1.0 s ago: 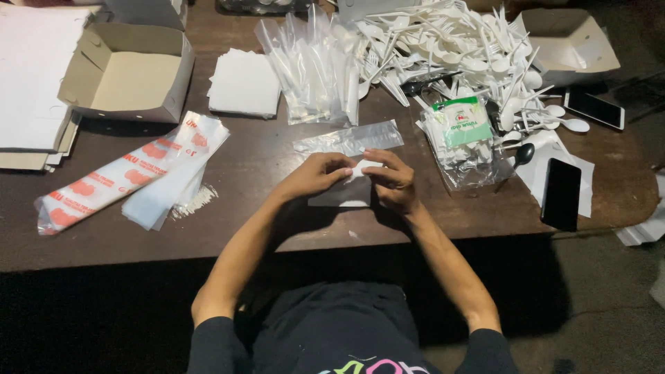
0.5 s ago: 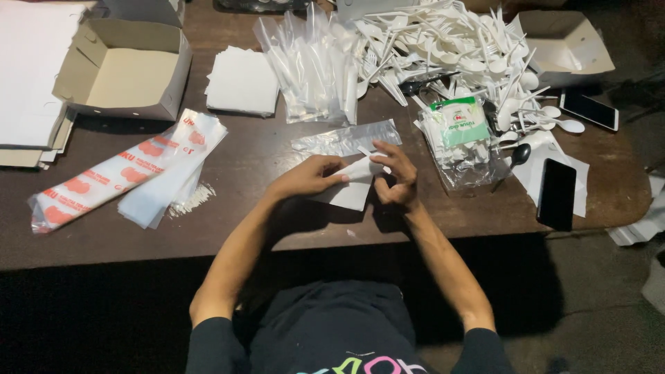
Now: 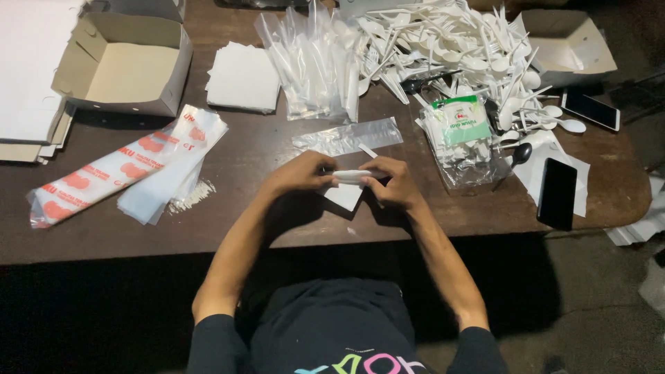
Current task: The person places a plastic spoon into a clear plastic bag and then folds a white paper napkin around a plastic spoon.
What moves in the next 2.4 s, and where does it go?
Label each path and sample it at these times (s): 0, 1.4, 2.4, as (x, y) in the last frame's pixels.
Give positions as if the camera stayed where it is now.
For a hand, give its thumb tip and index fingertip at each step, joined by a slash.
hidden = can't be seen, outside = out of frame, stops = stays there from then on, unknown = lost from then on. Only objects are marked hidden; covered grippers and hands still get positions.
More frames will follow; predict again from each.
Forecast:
white paper napkin: (348, 186) (366, 162) (364, 164)
white plastic spoon: (352, 175) (376, 155) (371, 162)
left hand: (337, 183)/(337, 175) (359, 179)/(358, 174) (348, 172)/(345, 172)
right hand: (362, 178)/(361, 170) (370, 167)/(406, 122) (374, 172)/(376, 144)

